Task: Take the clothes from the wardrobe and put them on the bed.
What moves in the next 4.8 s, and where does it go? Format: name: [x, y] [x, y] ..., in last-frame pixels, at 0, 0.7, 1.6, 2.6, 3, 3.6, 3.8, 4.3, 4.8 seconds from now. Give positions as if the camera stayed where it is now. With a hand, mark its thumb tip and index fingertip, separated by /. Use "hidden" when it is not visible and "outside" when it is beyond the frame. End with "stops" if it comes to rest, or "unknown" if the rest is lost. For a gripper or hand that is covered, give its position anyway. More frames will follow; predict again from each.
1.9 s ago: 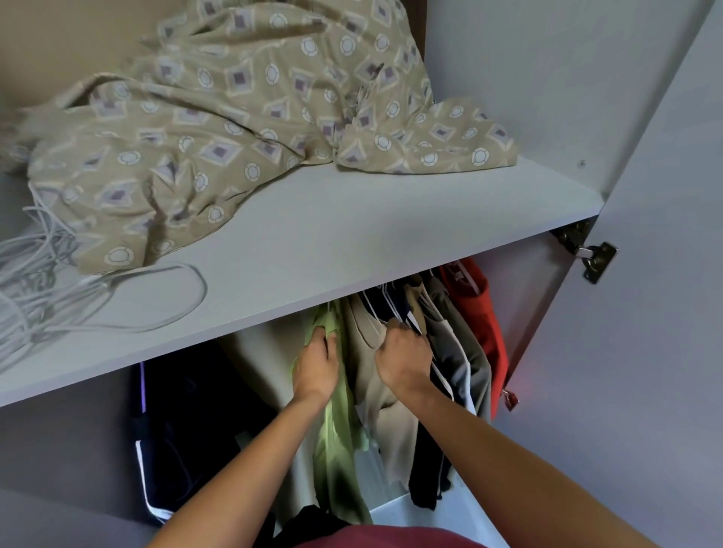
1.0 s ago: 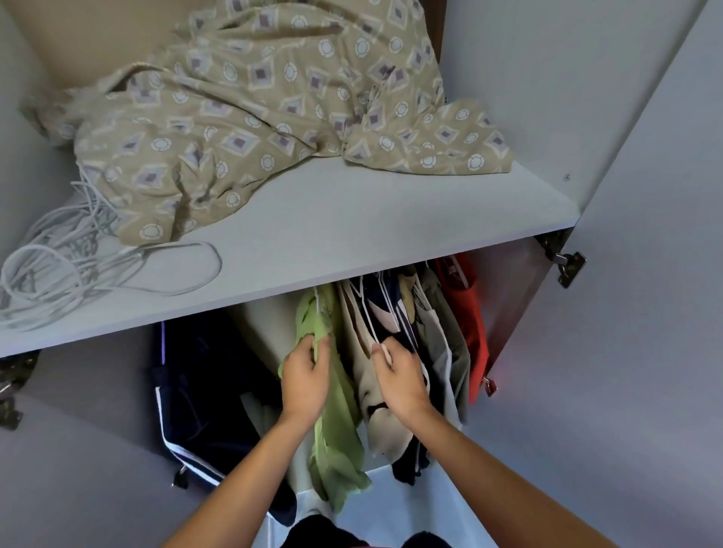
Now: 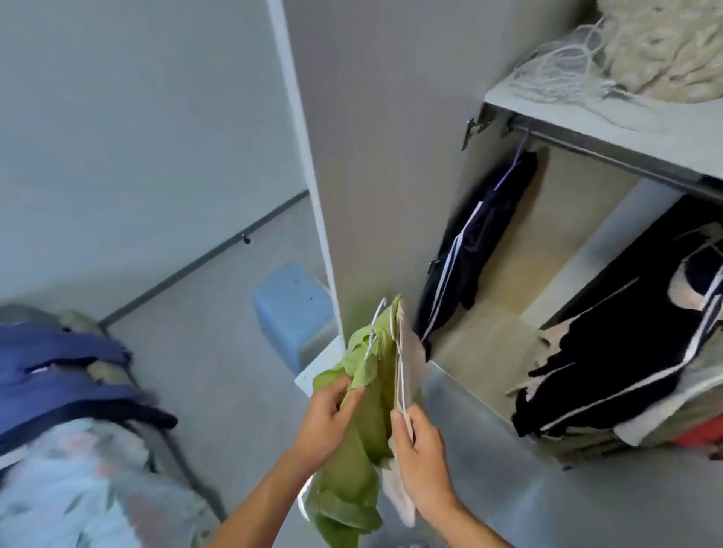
light green shirt: [356, 435] [195, 490] [56, 363] outside [10, 451] [35, 448] [35, 448] [35, 448] hidden
beige top: [408, 390] [169, 496] [6, 277] outside outside outside outside outside hidden
left hand: [360, 383]/[343, 406] [81, 431]/[60, 468] outside outside outside outside outside outside outside
right hand: [396, 414]/[407, 439] [124, 442]/[135, 459] outside outside outside outside outside outside outside

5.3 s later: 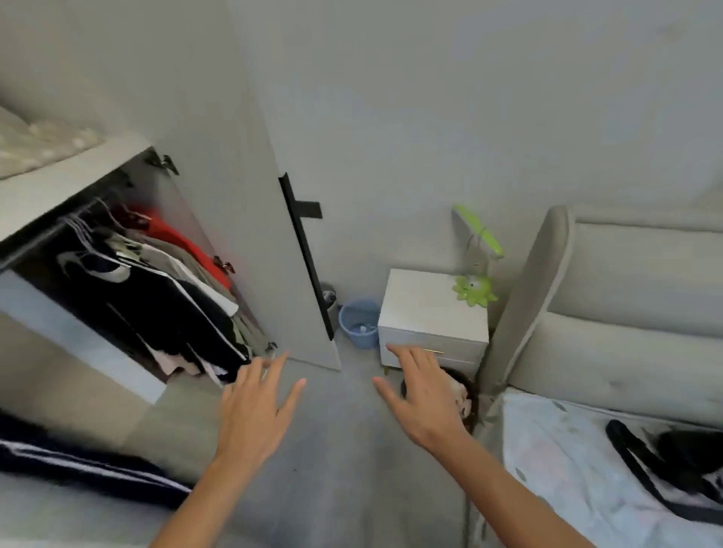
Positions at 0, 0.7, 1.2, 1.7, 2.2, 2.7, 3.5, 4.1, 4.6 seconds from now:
black long-sleeve top: [141, 311] [141, 311] [141, 311] [141, 311] [153, 303] [116, 343] [133, 334] [223, 392] outside
pink printed T-shirt: [169, 359] [169, 359] [169, 359] [169, 359] [119, 252] [107, 265] [120, 270] [201, 335] [310, 517]
left hand: [300, 379]/[285, 357] [156, 308]/[141, 307] [133, 279]/[128, 283] [114, 271]/[115, 267] [106, 271]/[114, 271] [55, 306]/[68, 304] [79, 296]/[85, 312] [141, 376]/[169, 383] outside
right hand: [379, 375]/[389, 349] [193, 276]/[199, 266] [146, 247]/[144, 244] [135, 257]/[125, 259] [140, 263]/[135, 267] [115, 266]/[117, 274] [109, 275]/[108, 277] [160, 348]/[177, 343] outside/[302, 547]

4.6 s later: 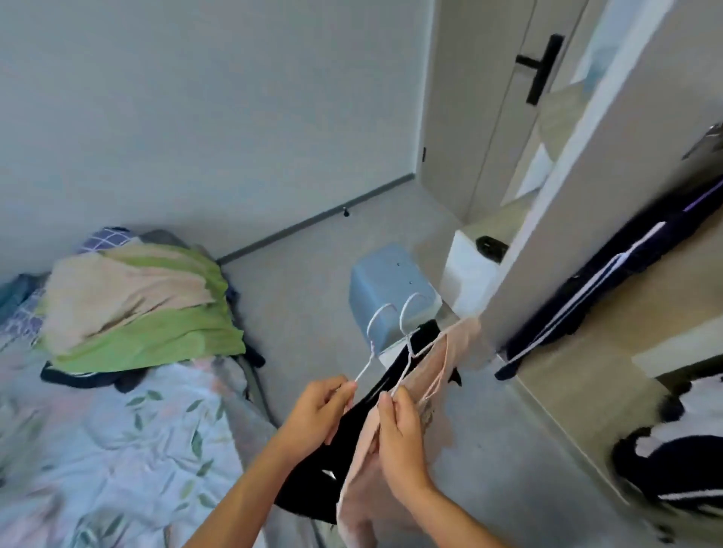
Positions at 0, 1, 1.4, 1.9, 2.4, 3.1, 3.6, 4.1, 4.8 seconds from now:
black long-sleeve top: [333, 452] [190, 306] [165, 281] [117, 264] [114, 286] [132, 329] [126, 344] [126, 344] hidden
pink printed T-shirt: [401, 435] [204, 259] [183, 221] [130, 224] [112, 240] [104, 267] [105, 270] [105, 270] hidden
left hand: [352, 382]/[342, 409] [126, 226]/[134, 238] [79, 201]/[88, 210] [25, 199]/[37, 206] [9, 223]/[21, 227] outside [21, 295]/[16, 307] [83, 317]/[79, 343] [341, 390]/[360, 414]
right hand: [385, 397]/[384, 415] [170, 203]/[171, 214] [123, 172]/[126, 183] [70, 174]/[79, 185] [29, 190]/[38, 199] [1, 261]/[15, 260] [15, 277]/[8, 285] [45, 297]/[26, 313] [249, 403]/[250, 444]

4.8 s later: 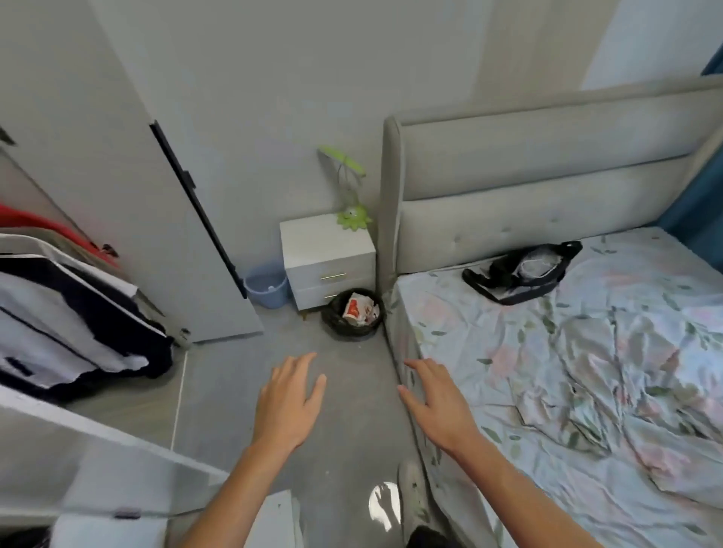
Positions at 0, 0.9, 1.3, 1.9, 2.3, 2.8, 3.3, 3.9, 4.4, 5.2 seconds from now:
navy and grey jacket: [73, 328] [73, 328] [73, 328] [73, 328] [73, 328] [70, 319] [57, 338] [39, 346] [32, 343] [153, 367]
tan and black hooded jacket: hidden outside outside outside outside outside [19, 251] [15, 254] outside [98, 244]
left hand: [319, 376]/[312, 356] [179, 285]/[164, 279] [93, 264]/[78, 267] outside outside outside outside outside outside [78, 293]/[106, 288]
right hand: [401, 385]/[406, 366] [226, 247]/[221, 238] [137, 228]/[130, 223] [32, 224]/[24, 230] [16, 243]/outside [17, 252]/outside [18, 251]/[6, 247] outside outside [91, 250]/[99, 264]

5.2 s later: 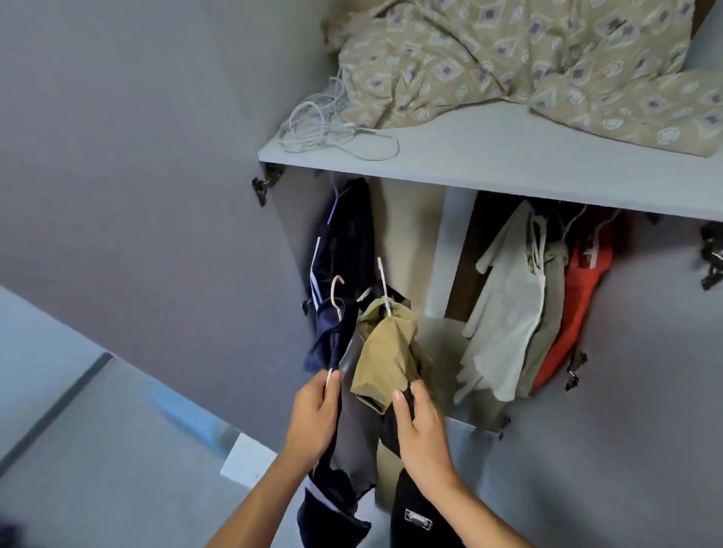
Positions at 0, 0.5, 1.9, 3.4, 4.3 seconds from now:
navy and grey jacket: [342, 412] outside outside outside outside
tan and black hooded jacket: [398, 401] outside outside outside outside
left hand: [335, 371]/[330, 400] [164, 544]/outside outside outside outside
right hand: [397, 390]/[398, 392] outside outside outside outside

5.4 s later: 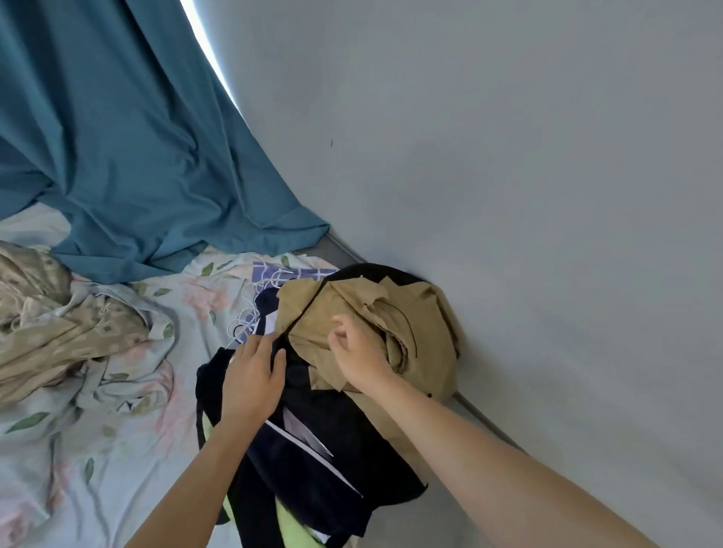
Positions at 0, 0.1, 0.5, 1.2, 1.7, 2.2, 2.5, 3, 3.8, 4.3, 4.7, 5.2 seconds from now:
left hand: [280, 353]/[277, 342] [297, 350]/[291, 341] [412, 369]/[390, 331] outside unknown
right hand: [332, 334]/[330, 319] [347, 344]/[345, 323] [469, 381]/[477, 333] outside unknown

